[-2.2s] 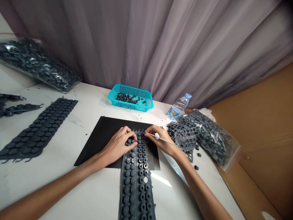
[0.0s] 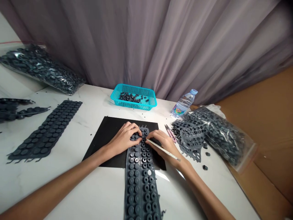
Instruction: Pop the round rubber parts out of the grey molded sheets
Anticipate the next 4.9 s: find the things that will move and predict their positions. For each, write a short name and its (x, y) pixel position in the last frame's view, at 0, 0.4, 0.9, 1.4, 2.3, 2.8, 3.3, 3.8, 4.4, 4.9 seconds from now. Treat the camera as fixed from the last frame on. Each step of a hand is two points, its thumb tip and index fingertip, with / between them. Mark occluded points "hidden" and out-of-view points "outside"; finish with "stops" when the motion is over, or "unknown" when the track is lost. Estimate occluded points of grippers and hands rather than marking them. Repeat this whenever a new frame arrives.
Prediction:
thin white stick tool: (164, 150) (164, 150) (161, 149) (160, 158) (163, 147) (162, 148) (160, 153) (168, 139) (160, 145) (160, 145)
right hand: (149, 141)/(148, 141) (148, 142)/(147, 140) (147, 142)/(146, 141) (145, 141)/(143, 138) (150, 138)/(150, 137) (147, 141)/(146, 140) (145, 140)/(144, 138) (163, 129)/(163, 128) (147, 138)/(147, 136) (147, 137)/(147, 137)

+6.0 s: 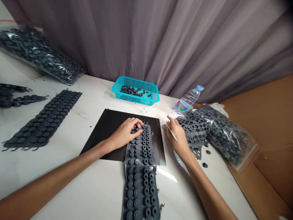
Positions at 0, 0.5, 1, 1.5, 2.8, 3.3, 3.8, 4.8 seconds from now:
thin white stick tool: (172, 133) (154, 137) (150, 135) (148, 140) (150, 135) (148, 142) (148, 141) (154, 135)
left hand: (141, 130)/(143, 126) (132, 126)/(135, 123) (133, 126)/(134, 124) (134, 126)/(133, 124) (135, 126)/(132, 123) (135, 126)/(133, 123) (136, 126)/(133, 123) (136, 125)/(137, 123)
right hand: (167, 125)/(167, 118) (141, 129)/(142, 129) (137, 129)/(137, 128) (136, 128)/(134, 125) (136, 129)/(136, 128) (135, 128)/(134, 125) (138, 124)/(136, 121) (140, 130)/(141, 128)

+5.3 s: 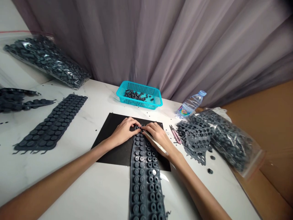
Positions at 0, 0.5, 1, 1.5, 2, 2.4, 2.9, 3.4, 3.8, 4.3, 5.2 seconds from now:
thin white stick tool: (157, 144) (157, 140) (158, 145) (160, 139) (159, 140) (157, 141) (156, 148) (160, 140) (159, 141) (158, 144) (166, 136)
right hand: (144, 133)/(142, 129) (145, 133)/(145, 133) (144, 131)/(142, 128) (147, 132)/(147, 131) (146, 133)/(146, 132) (145, 133)/(143, 130) (144, 131)/(142, 128) (148, 132)/(147, 130) (146, 134)/(145, 132) (144, 134)/(143, 129) (159, 125)/(157, 123)

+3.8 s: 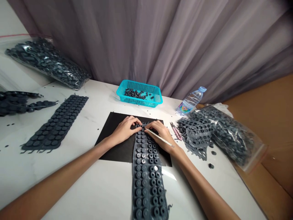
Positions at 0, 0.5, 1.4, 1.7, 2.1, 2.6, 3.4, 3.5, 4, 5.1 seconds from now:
thin white stick tool: (160, 137) (159, 141) (166, 133) (171, 132) (163, 144) (162, 144) (158, 142) (158, 142) (158, 147) (161, 144)
right hand: (146, 132)/(146, 130) (145, 131)/(143, 127) (159, 122)/(158, 121) (164, 123)/(164, 119) (150, 132)/(149, 131) (147, 135)/(147, 133) (144, 135)/(144, 131) (144, 134)/(143, 130) (146, 128)/(145, 125) (146, 137)/(145, 136)

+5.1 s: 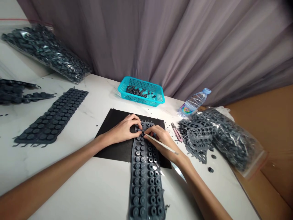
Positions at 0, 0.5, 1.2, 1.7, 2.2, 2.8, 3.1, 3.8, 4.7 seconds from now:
thin white stick tool: (162, 144) (160, 151) (163, 142) (166, 140) (163, 142) (161, 143) (162, 150) (176, 134) (158, 144)
right hand: (146, 136)/(145, 135) (145, 136)/(143, 132) (148, 132)/(146, 130) (149, 133)/(149, 132) (148, 135)/(147, 133) (146, 136)/(145, 133) (146, 135)/(144, 130) (168, 125)/(168, 121) (144, 135)/(143, 134)

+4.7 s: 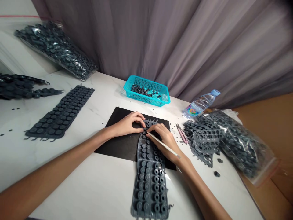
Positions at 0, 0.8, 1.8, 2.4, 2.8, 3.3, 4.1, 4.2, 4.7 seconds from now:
thin white stick tool: (164, 145) (161, 151) (162, 145) (161, 152) (171, 140) (162, 146) (163, 149) (162, 151) (169, 140)
left hand: (143, 129)/(145, 128) (144, 129)/(146, 128) (143, 129)/(143, 127) (143, 129)/(144, 127) (144, 129)/(143, 123) (143, 128)/(139, 128) stops
right hand: (149, 135)/(148, 133) (148, 130)/(147, 127) (148, 135)/(147, 132) (147, 131)/(145, 127) (157, 128)/(156, 127) (149, 135)/(148, 133) (147, 133)/(145, 129) (147, 131)/(145, 128) (158, 129)/(156, 127)

